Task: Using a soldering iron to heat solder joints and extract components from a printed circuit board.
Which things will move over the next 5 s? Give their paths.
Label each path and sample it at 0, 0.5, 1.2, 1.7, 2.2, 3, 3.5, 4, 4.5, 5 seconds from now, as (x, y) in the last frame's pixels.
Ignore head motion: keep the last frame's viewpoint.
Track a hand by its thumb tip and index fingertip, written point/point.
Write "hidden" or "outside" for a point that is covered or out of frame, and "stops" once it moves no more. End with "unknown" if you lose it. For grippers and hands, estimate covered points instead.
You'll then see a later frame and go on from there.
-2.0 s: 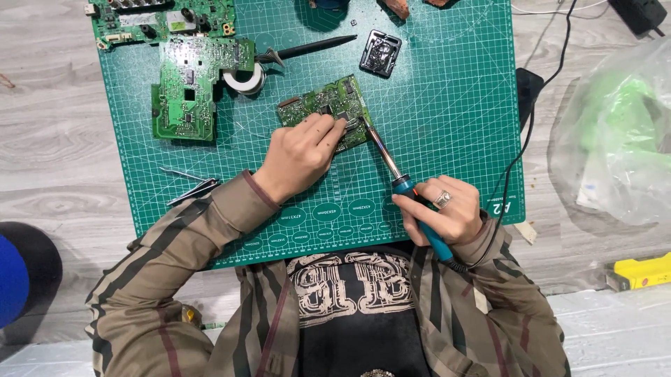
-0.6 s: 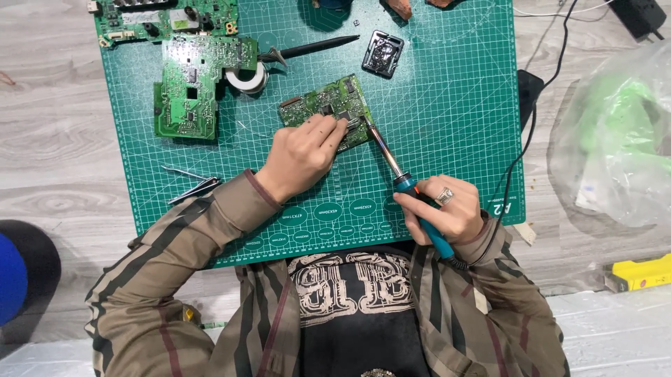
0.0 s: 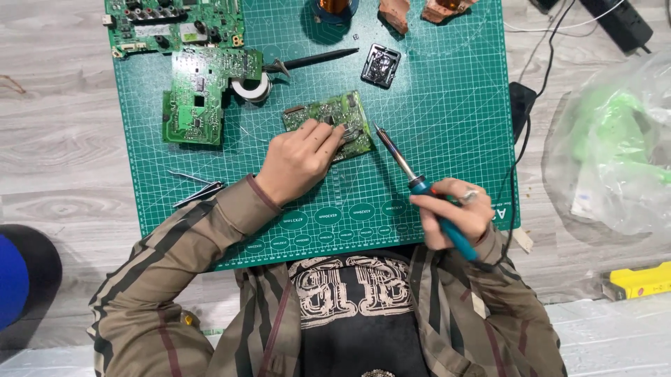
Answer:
teal-handled soldering iron: (420, 186) (486, 67) (460, 55) (450, 58) (449, 60) (452, 60) (450, 56) stops
metal tweezers: (349, 134) (319, 110) (315, 108) stops
left hand: (337, 129)/(336, 131) (315, 115)/(318, 105) (312, 109)/(310, 102) (307, 106)/(308, 98) stops
right hand: (424, 204)/(413, 202) (524, 45)/(501, 49) (500, 16)/(468, 43) (487, 20)/(461, 45) (486, 21)/(461, 44) stops

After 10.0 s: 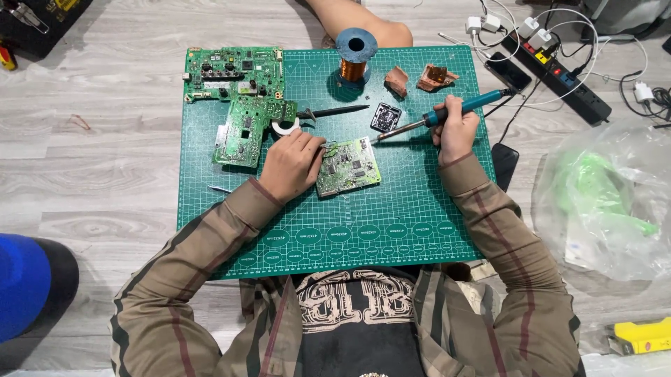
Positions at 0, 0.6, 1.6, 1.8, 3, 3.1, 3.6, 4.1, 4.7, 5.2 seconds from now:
small square green circuit board: (347, 167) (347, 167) (351, 170) (356, 177) (356, 174) stops
metal tweezers: (327, 145) (327, 144) (328, 153) (339, 173) (333, 175) (333, 177) (329, 165) (330, 164) (328, 162) (321, 153)
left hand: (323, 146)/(323, 140) (324, 145)/(323, 140) (329, 157)/(327, 151) (335, 174)/(335, 168) (332, 172)/(324, 171) (332, 174)/(324, 173) (329, 154)/(332, 154) (333, 151)/(334, 151) (330, 148)/(332, 149) (324, 152)/(326, 136)

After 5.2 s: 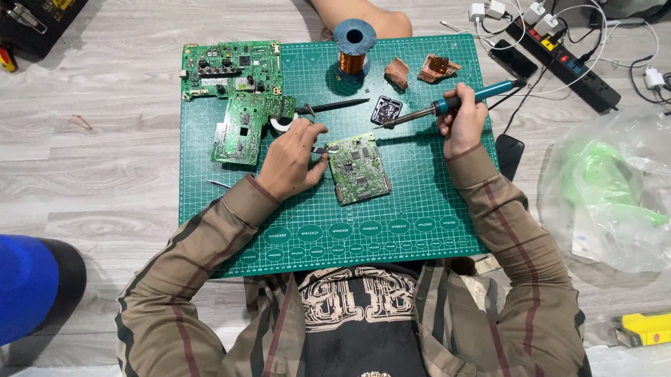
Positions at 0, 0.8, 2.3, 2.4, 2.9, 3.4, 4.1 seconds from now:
right hand: (464, 82)/(447, 96) (455, 85)/(439, 101) stops

